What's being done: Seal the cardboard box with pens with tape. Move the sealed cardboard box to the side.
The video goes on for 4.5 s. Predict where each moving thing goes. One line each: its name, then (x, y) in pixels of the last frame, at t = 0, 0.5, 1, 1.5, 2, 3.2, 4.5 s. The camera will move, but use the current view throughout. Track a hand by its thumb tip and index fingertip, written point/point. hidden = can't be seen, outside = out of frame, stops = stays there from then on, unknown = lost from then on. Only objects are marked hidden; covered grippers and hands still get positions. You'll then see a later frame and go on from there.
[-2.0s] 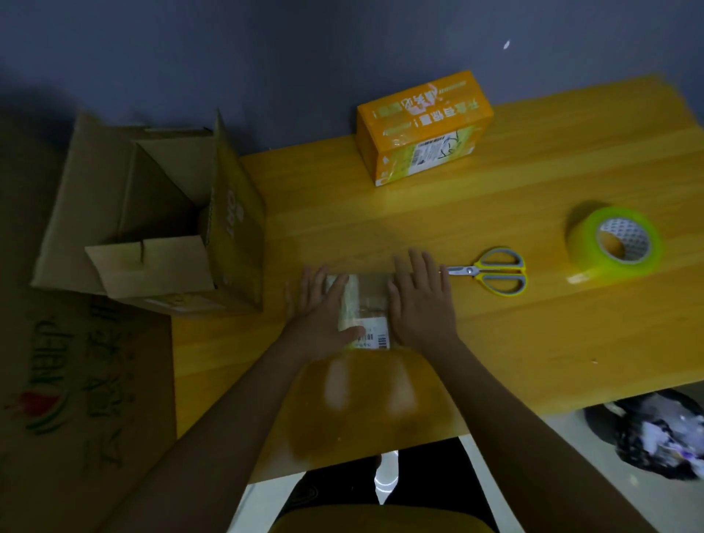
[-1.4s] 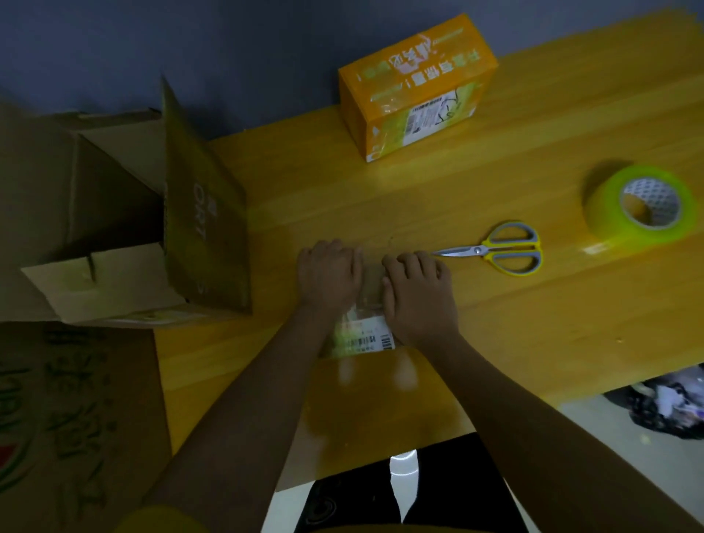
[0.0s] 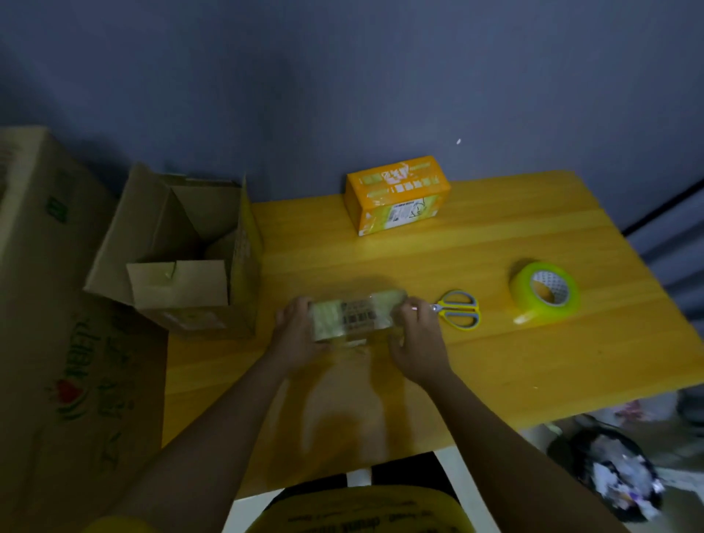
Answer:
small taped cardboard box: (359, 316) (357, 316) (360, 314) (358, 312) (355, 325) (362, 346) (500, 196)
left hand: (337, 344)/(313, 302) (335, 342)/(311, 303) (333, 334)/(310, 303) (333, 342)/(309, 306) (321, 366)/(327, 313) (335, 322)/(314, 316) (482, 188)/(454, 175)
right hand: (394, 340)/(398, 314) (355, 347)/(366, 297) (332, 371)/(318, 317) (368, 354)/(347, 310) (373, 346)/(371, 288) (397, 335)/(407, 331) (529, 188)/(542, 182)

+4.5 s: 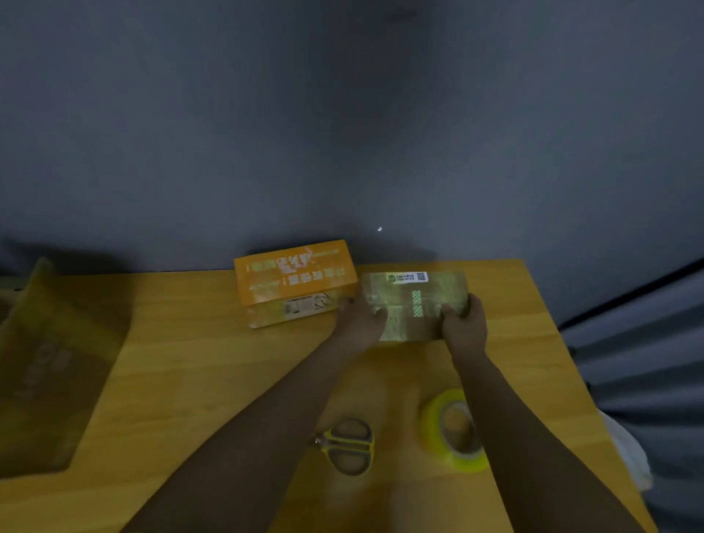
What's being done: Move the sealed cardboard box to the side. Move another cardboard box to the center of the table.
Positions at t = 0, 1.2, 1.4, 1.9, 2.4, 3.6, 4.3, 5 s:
small taped cardboard box: (416, 306) (417, 282) stops
open brown cardboard box: (49, 374) (49, 374) (49, 374) (50, 342) (136, 395) stops
left hand: (384, 303)/(360, 278) (194, 275)/(197, 250) (38, 309)/(55, 271) outside outside outside outside outside
right hand: (447, 304)/(466, 294) (231, 279)/(225, 279) (105, 327)/(102, 326) outside (57, 514)/(97, 442) outside outside outside

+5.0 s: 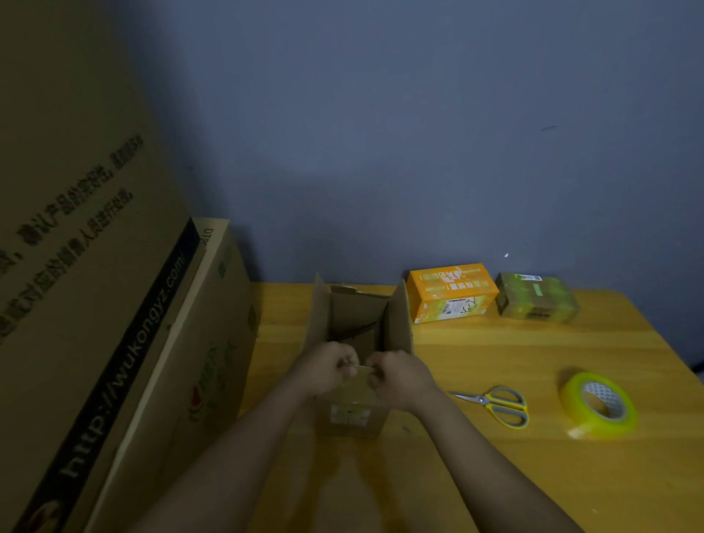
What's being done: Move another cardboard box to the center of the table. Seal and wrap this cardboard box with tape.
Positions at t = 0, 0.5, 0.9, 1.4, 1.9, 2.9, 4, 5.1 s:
open brown cardboard box: (357, 352) (367, 345) (370, 349) (356, 348) (344, 356) (338, 356) (341, 354) (320, 361)
left hand: (355, 366)/(356, 374) (319, 326)/(310, 322) (339, 332)/(330, 345) (306, 310)/(309, 313) (323, 296)/(331, 281) (349, 378)/(347, 378) (353, 371)/(354, 373) (418, 343)/(435, 335)
right hand: (372, 372)/(367, 371) (336, 362)/(323, 361) (390, 308)/(398, 290) (394, 314)/(386, 279) (377, 361)/(381, 355) (359, 376)/(350, 376) (355, 371)/(351, 375) (469, 400)/(458, 392)

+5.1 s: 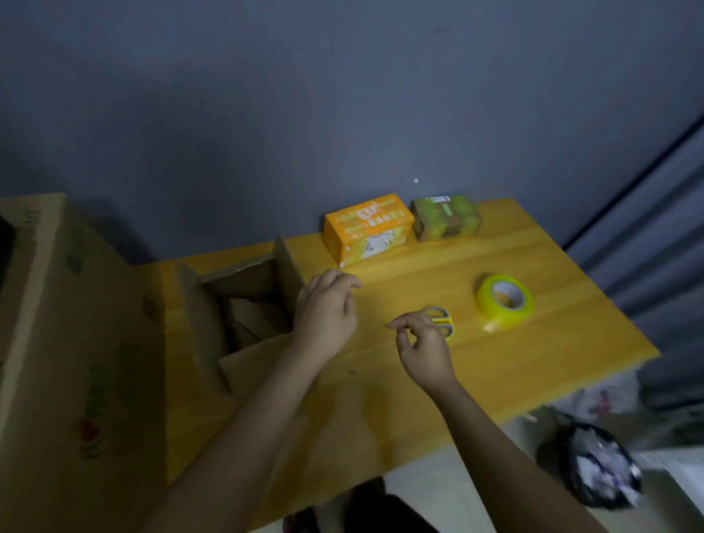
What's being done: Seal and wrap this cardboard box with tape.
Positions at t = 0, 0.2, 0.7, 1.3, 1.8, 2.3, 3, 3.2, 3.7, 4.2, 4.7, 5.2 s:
yellow tape roll: (505, 299) (505, 299) (517, 293) (511, 296) (534, 286) (577, 214) outside outside outside outside outside (695, 81)
left hand: (346, 293)/(361, 281) (418, 304)/(430, 299) (491, 304)/(476, 293) (480, 293)/(474, 275) (505, 281)/(502, 279) (556, 197)/(560, 198) outside outside outside outside outside (702, 71)/(670, 52)
right hand: (405, 334)/(393, 329) (456, 341)/(444, 337) (522, 314)/(516, 292) (501, 310)/(495, 297) (535, 295)/(528, 284) (587, 214)/(582, 206) outside outside outside outside outside outside

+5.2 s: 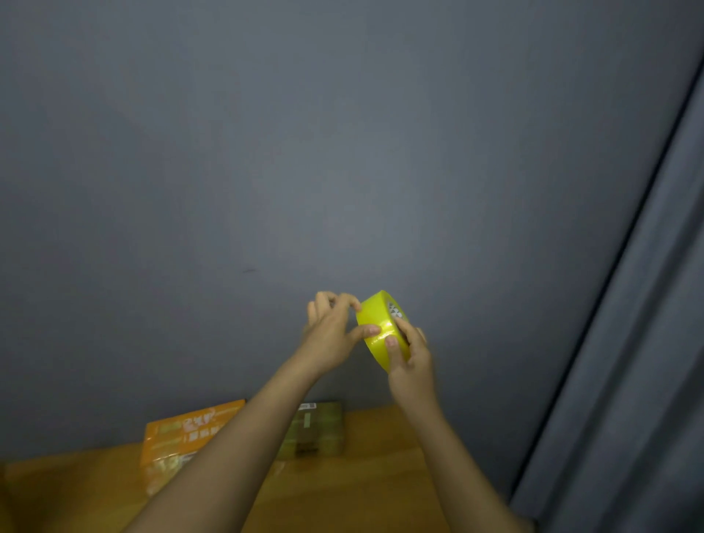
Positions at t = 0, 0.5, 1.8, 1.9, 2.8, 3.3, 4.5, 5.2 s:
yellow tape roll: (384, 330) (370, 409) (352, 499) (352, 499) (345, 495) (342, 489) (347, 518) outside
left hand: (376, 324)/(357, 306) (363, 403)/(347, 384) (329, 488)/(330, 493) (327, 485)/(328, 492) (324, 481)/(321, 479) (316, 478)/(314, 483) (327, 477)/(325, 483) (349, 504)/(341, 509)
right hand: (388, 336)/(391, 318) (373, 416)/(377, 396) (360, 503)/(362, 485) (359, 501)/(360, 484) (353, 494)/(355, 477) (350, 493)/(350, 474) (341, 510)/(340, 503) outside/(356, 502)

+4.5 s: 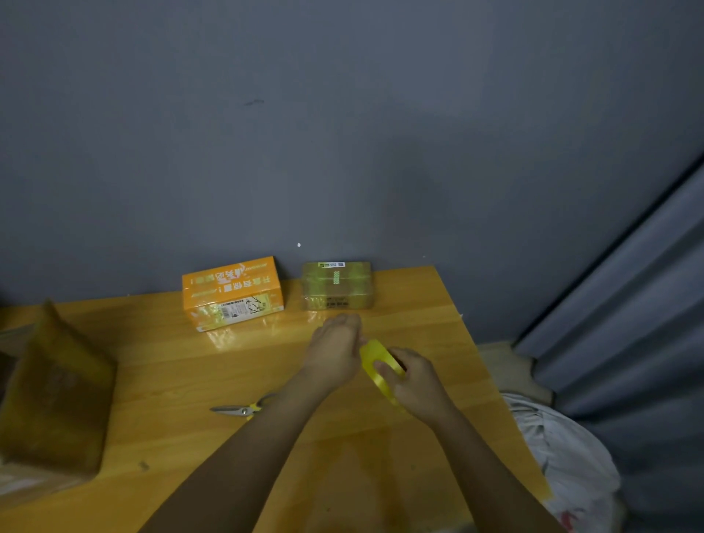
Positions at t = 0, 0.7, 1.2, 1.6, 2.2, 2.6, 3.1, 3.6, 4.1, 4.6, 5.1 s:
yellow tape roll: (383, 369) (395, 390) (440, 378) (438, 385) (433, 390) (436, 383) (418, 387) stops
yellow-handled scissors: (251, 410) (251, 410) (251, 410) (251, 410) (251, 410) (251, 410) (251, 410) (251, 410) (266, 410) (292, 394) (400, 380)
left hand: (361, 332)/(359, 336) (381, 353)/(374, 358) (406, 349)/(399, 354) (375, 378)/(376, 379) (358, 403)/(359, 403) (347, 411)/(348, 411) (341, 428)/(343, 412) (326, 439)/(333, 425) (326, 447)/(338, 433) (326, 450)/(336, 439) (340, 410)/(338, 417)
right hand: (374, 359)/(373, 353) (382, 382)/(388, 351) (422, 370)/(440, 352) (409, 422)/(428, 379) (427, 428)/(425, 409) (419, 410)/(432, 383) (341, 420)/(340, 399) (285, 392)/(288, 390) (288, 408)/(289, 396) (300, 396)/(297, 385) (397, 386)/(410, 368)

